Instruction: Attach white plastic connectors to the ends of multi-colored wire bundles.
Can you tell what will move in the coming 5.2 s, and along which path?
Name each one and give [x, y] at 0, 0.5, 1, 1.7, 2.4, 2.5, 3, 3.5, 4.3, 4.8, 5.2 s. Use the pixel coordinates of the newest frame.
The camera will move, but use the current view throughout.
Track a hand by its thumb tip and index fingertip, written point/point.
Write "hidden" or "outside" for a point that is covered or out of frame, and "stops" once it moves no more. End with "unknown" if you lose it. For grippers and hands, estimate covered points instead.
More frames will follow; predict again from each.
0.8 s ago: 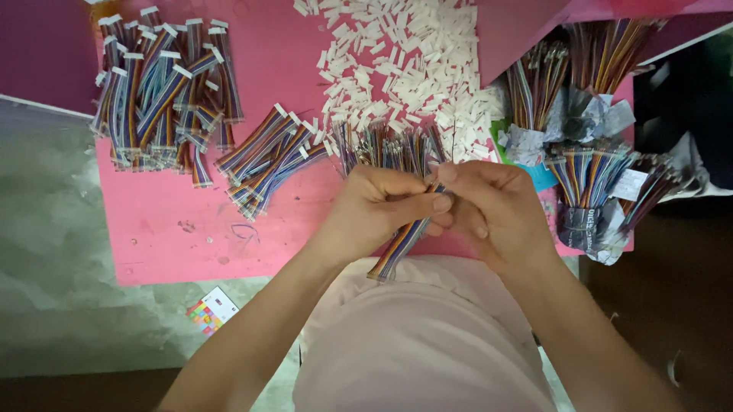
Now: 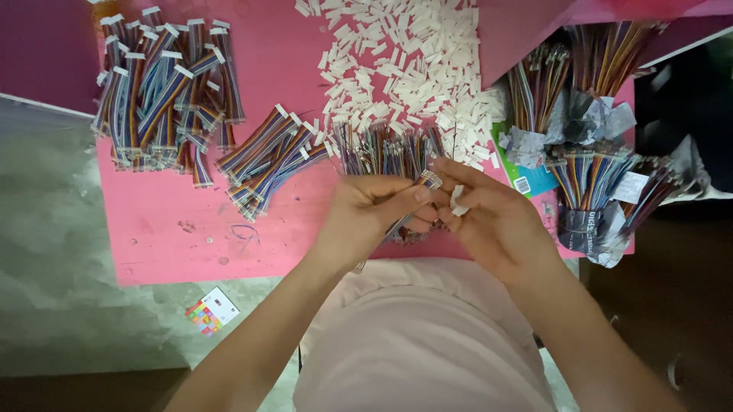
multi-colored ribbon wire: [395, 224] [388, 243] [386, 236] [367, 235] [368, 238] [367, 243] [388, 218] [395, 213] [269, 169] stops
white plastic connector: [456, 196] [437, 207] [443, 202] [438, 211] [430, 201] [428, 202] [429, 213] [435, 200] hidden hidden hidden
white plastic connector: [459, 211] [475, 228] [461, 224] [466, 229] [476, 205] [474, 207] [479, 211] hidden hidden hidden hidden
left hand: [420, 190]/[433, 195] [423, 217]/[432, 222] [428, 214]/[438, 221] [418, 217]/[422, 227] [421, 216]/[419, 225] [424, 214]/[421, 225] [414, 226]/[406, 240] [421, 213]/[409, 231] [308, 150]/[304, 149] [419, 194]/[416, 192] [441, 189]/[459, 190]
right hand: [462, 194]/[438, 166] [452, 206]/[438, 194] [451, 200]/[433, 192] [453, 209]/[438, 196] [434, 209]/[428, 202] [439, 204]/[434, 199] [436, 219]/[429, 209] [445, 198]/[437, 189] [463, 206]/[471, 206] [453, 210]/[468, 201] [460, 205]/[457, 209]

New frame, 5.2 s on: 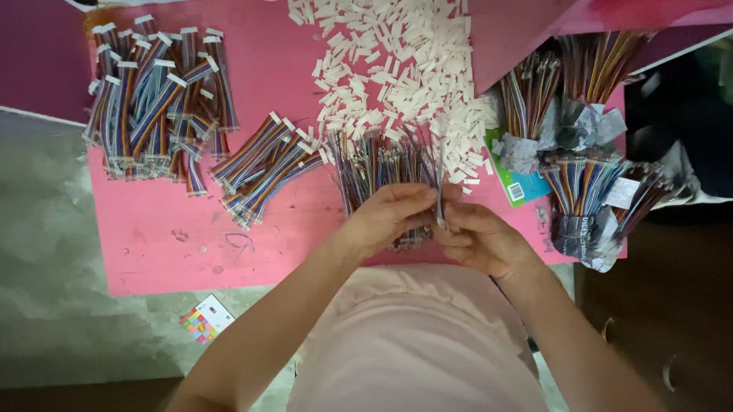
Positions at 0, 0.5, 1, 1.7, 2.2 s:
multi-colored ribbon wire: [440, 177] [430, 142] [393, 183] [390, 235] [370, 229]
left hand: [432, 194]/[450, 194] [438, 209]/[449, 213] [383, 122]/[401, 125] [422, 194]/[439, 200] [405, 188]/[415, 194]
right hand: [452, 209]/[449, 213] [440, 211]/[430, 220] [415, 252]/[423, 272] [449, 167]/[445, 192] [442, 192]/[429, 153]

